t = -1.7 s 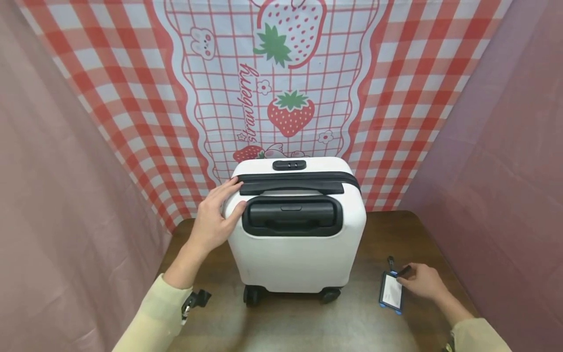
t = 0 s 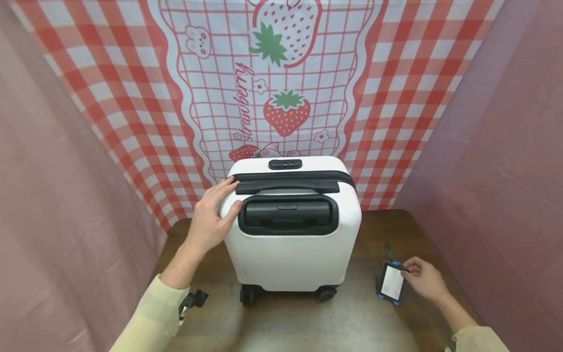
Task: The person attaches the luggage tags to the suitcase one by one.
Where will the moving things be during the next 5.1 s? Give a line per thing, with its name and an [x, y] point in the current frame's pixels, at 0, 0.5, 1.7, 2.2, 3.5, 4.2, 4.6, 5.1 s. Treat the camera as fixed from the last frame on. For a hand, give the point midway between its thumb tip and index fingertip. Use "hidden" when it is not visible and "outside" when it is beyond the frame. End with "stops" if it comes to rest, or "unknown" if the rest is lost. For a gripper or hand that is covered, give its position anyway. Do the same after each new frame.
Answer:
blue luggage tag with black strap: [392, 282] [396, 260] [402, 210] [399, 202] [365, 212] [344, 218] [338, 217] [339, 223]
left hand: [247, 191] [247, 191] [247, 191] [247, 191] [248, 190] [272, 180] [308, 188] [346, 210]
right hand: [406, 269] [408, 251] [425, 199] [423, 190] [386, 195] [362, 200] [356, 199] [353, 201]

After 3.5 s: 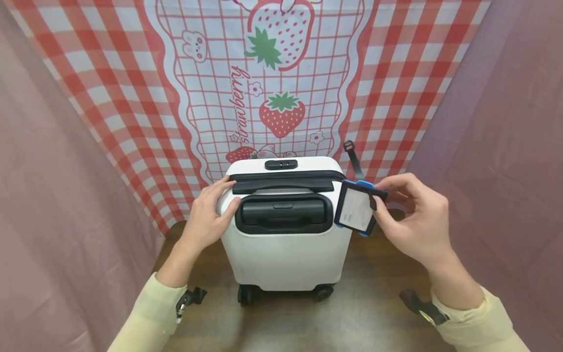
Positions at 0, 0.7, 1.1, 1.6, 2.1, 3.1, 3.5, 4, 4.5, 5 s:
blue luggage tag with black strap: [356, 208] [336, 214] [330, 214] [330, 219] [328, 224] [311, 234] [312, 239] [314, 238] [307, 239] [291, 234]
left hand: [244, 190] [268, 179] [302, 186] [338, 206] [334, 197] [320, 196] [319, 197] [318, 197] [310, 193] [299, 191]
right hand: [377, 192] [355, 198] [348, 197] [345, 199] [342, 204] [345, 201] [334, 202] [320, 204] [324, 204] [326, 216]

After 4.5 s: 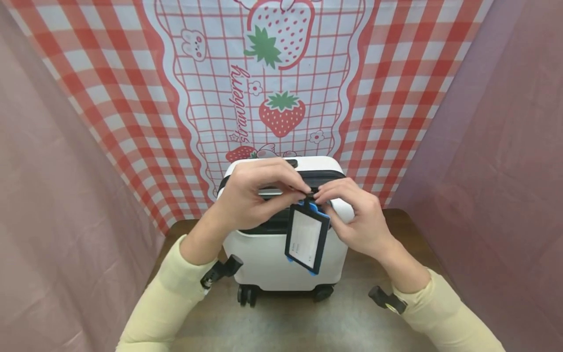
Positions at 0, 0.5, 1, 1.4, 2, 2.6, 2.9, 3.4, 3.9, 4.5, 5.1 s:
blue luggage tag with black strap: [306, 240] [291, 235] [312, 238] [314, 235] [326, 229] [330, 227] [330, 229] [328, 233] [320, 232] [312, 227] [312, 227]
left hand: [310, 194] [299, 191] [296, 183] [284, 173] [257, 180] [253, 187] stops
right hand: [324, 204] [326, 216] [332, 221] [338, 218] [348, 214] [353, 210] [353, 210] [351, 215] [342, 212] [332, 203] [324, 199]

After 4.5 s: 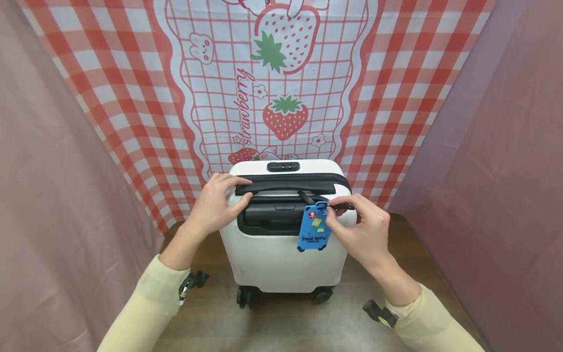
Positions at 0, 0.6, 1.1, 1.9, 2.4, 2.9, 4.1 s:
blue luggage tag with black strap: [315, 228] [315, 228] [318, 224] [299, 218] [285, 213] stops
left hand: [257, 190] [257, 190] [258, 189] [266, 176] [277, 173] [274, 174] [287, 171]
right hand: [334, 205] [326, 200] [318, 194] [302, 193] [293, 189] [290, 184] [292, 166]

